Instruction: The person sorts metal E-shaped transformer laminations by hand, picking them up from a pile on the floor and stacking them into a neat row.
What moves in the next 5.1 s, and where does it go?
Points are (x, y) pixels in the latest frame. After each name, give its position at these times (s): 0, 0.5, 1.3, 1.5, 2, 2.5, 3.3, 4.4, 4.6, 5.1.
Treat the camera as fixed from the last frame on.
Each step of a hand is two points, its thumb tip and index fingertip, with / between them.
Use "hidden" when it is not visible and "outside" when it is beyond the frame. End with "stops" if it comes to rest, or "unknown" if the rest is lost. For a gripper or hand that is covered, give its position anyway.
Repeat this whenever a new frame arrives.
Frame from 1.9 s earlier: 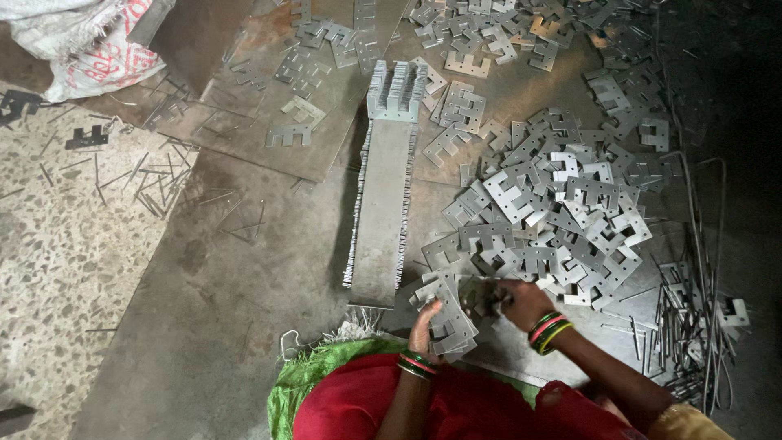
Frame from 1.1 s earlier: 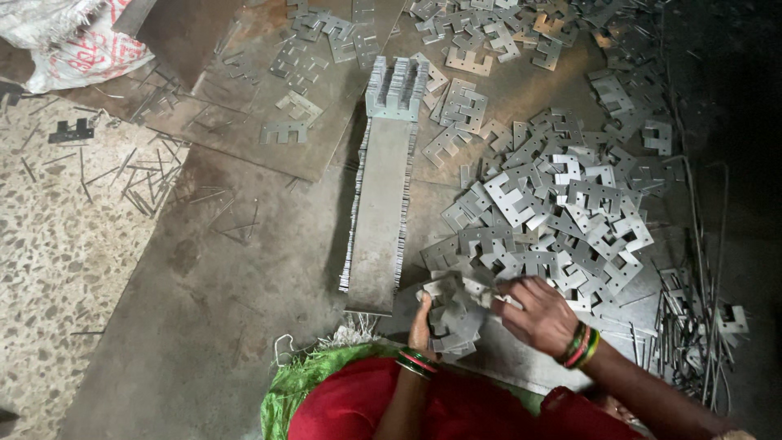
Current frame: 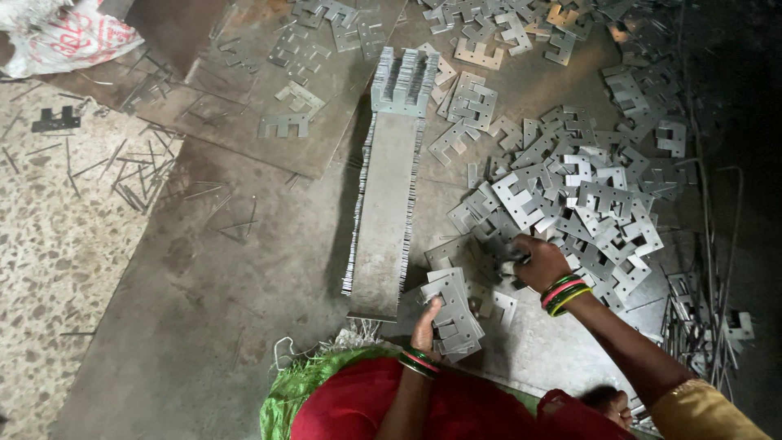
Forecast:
bunch of E-shaped metal laminations: (453, 313) (451, 316) (457, 314) (459, 315) (461, 320) (465, 319) (461, 323) (462, 324) (449, 309) (423, 271)
left hand: (434, 300)/(451, 295) (423, 299)/(451, 294) (434, 305)/(453, 300) (448, 308)/(460, 306) (448, 312)/(462, 306) (446, 313)/(464, 308) (443, 308)/(459, 304) (435, 311)/(465, 307) (449, 301)/(453, 285) (404, 307)/(408, 262)
right hand: (516, 267)/(512, 241) (489, 261)/(459, 241) (498, 224)/(513, 195) (525, 216)/(533, 211) (545, 221)/(536, 194) (536, 262)/(518, 240) (536, 259)/(538, 246) (503, 321)/(480, 316) (492, 321)/(478, 303) (411, 297)/(425, 235)

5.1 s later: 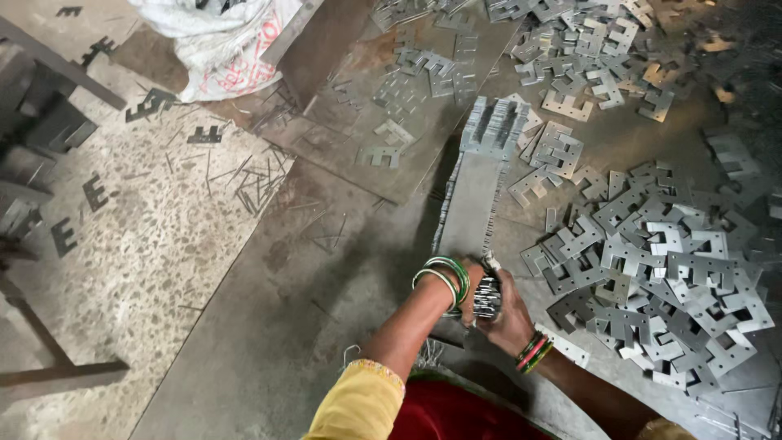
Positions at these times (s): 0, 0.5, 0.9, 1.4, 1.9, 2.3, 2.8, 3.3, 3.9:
bunch of E-shaped metal laminations: (485, 295) (461, 286) (455, 290) (455, 289) (465, 297) (449, 259) (481, 151) (491, 146) (491, 146)
left hand: (463, 325)/(471, 284) (434, 260)/(450, 257) (410, 251)/(444, 244) (415, 257)/(443, 255) (447, 277)/(446, 275) (454, 276)/(411, 242) (458, 290)/(424, 246) (552, 331)/(541, 310) (575, 316)/(579, 284)
right hand: (471, 318)/(491, 260) (469, 313)/(498, 257) (460, 320)/(496, 259) (462, 333)/(495, 273) (474, 323)/(494, 261) (465, 294)/(465, 244) (491, 181)/(511, 128) (688, 319)/(708, 297) (627, 331)/(625, 296)

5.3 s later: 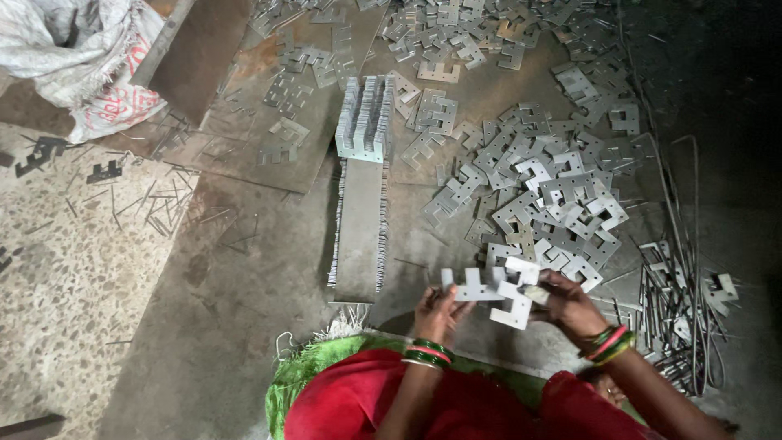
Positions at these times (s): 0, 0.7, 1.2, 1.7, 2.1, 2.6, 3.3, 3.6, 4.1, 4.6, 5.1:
bunch of E-shaped metal laminations: (513, 299) (486, 335) (451, 325) (454, 313) (448, 310) (441, 313) (432, 318) (437, 320) (454, 321) (465, 318) (464, 321)
left hand: (453, 288)/(448, 286) (469, 307)/(469, 298) (448, 303)/(444, 296) (439, 290)/(441, 276) (431, 286)/(442, 274) (427, 286)/(429, 276) (421, 290)/(422, 281) (429, 293)/(431, 288) (438, 284)/(461, 279) (438, 286)/(458, 278) (445, 285)/(471, 287)
right hand: (541, 304)/(530, 286) (517, 311)/(510, 298) (532, 220)/(506, 206) (518, 239)/(536, 214) (507, 264)/(503, 248) (504, 279)/(497, 253) (473, 312)/(478, 272) (484, 300)/(487, 270) (542, 271)/(540, 250) (551, 279)/(543, 251) (536, 291)/(514, 286)

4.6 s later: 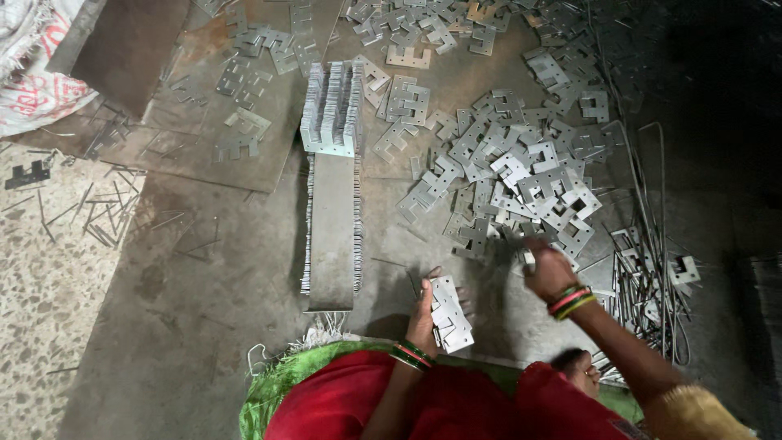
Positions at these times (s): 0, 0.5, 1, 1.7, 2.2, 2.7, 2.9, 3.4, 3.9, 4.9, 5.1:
E-shaped metal lamination: hidden (523, 249) (523, 249) (523, 249) (523, 249) (517, 256) (500, 277) hidden hidden hidden hidden
left hand: (422, 283)/(441, 272) (429, 281)/(454, 281) (440, 289)/(456, 287) (422, 279)/(454, 281) (440, 291)/(448, 285) (446, 294)/(452, 286) (444, 294)/(445, 283) (433, 290)/(444, 288) (429, 289)/(439, 289) (416, 285)/(446, 291) (424, 284)/(448, 288)
right hand: (531, 269)/(523, 241) (521, 283)/(499, 279) (554, 275)/(548, 270) (532, 292)/(544, 262) (534, 281)/(531, 274) (528, 259)/(517, 239) (519, 282)/(519, 273) (497, 300)/(487, 280) (508, 283)/(508, 259) (516, 263)/(504, 254) (535, 243)/(513, 238)

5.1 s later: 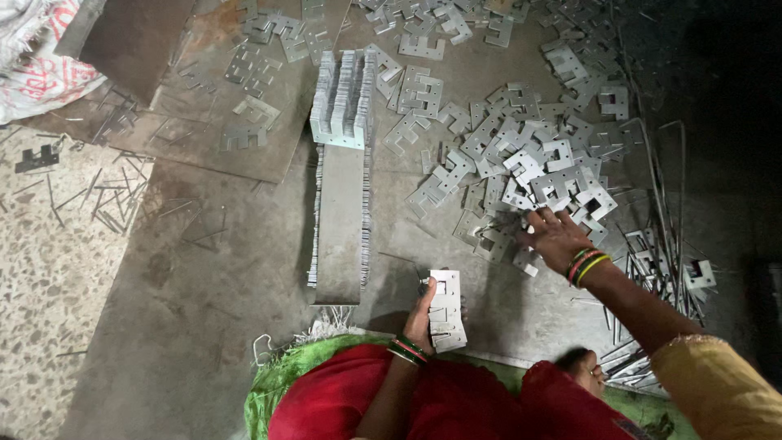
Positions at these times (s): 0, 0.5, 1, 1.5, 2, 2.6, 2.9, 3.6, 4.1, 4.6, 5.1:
bunch of E-shaped metal laminations: (446, 310) (445, 309) (444, 306) (441, 307) (445, 306) (445, 318) (444, 318) (446, 317) (451, 309) (455, 310) (465, 304)
left hand: (430, 279)/(453, 283) (416, 277)/(455, 284) (419, 277)/(453, 286) (422, 280)/(447, 285) (439, 287)/(448, 281) (431, 284)/(449, 289) (403, 274)/(445, 282) (425, 278)/(451, 285) (440, 288)/(460, 291) (442, 284)/(464, 290) (453, 278)/(474, 285)
right hand: (543, 241)/(521, 235) (541, 232)/(523, 223) (528, 218)/(537, 176) (535, 255)/(540, 224) (528, 276)/(518, 258) (500, 248)/(511, 225) (488, 285)/(469, 269) (508, 266)/(494, 246) (523, 235)/(533, 224) (589, 244)/(562, 228) (586, 241)/(564, 223)

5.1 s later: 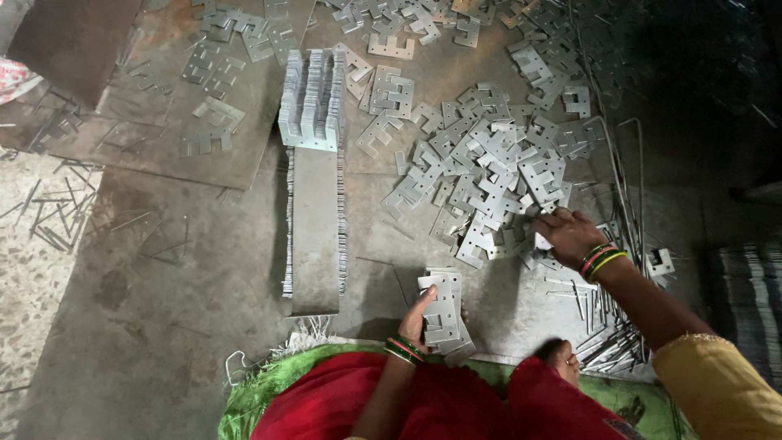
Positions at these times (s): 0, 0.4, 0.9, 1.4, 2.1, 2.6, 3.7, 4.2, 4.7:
bunch of E-shaped metal laminations: (445, 314) (447, 310) (444, 315) (442, 317) (441, 319) (431, 322) (431, 320) (426, 322) (425, 315)
E-shaped metal lamination: hidden hidden (575, 242) (554, 290) hidden hidden hidden hidden hidden
left hand: (431, 288)/(453, 294) (436, 287)/(453, 290) (441, 298)/(450, 300) (430, 294)/(445, 294) (422, 296)/(442, 294) (415, 299)/(436, 299) (411, 295)/(430, 298) (412, 299)/(426, 300) (407, 299)/(422, 295)
right hand: (558, 244)/(536, 228) (544, 261)/(540, 262) (561, 251)/(576, 238) (575, 301)/(575, 290) (523, 314)/(505, 294) (497, 235)/(483, 200) (494, 283)/(481, 273) (488, 240)/(458, 234) (463, 260)/(461, 245)

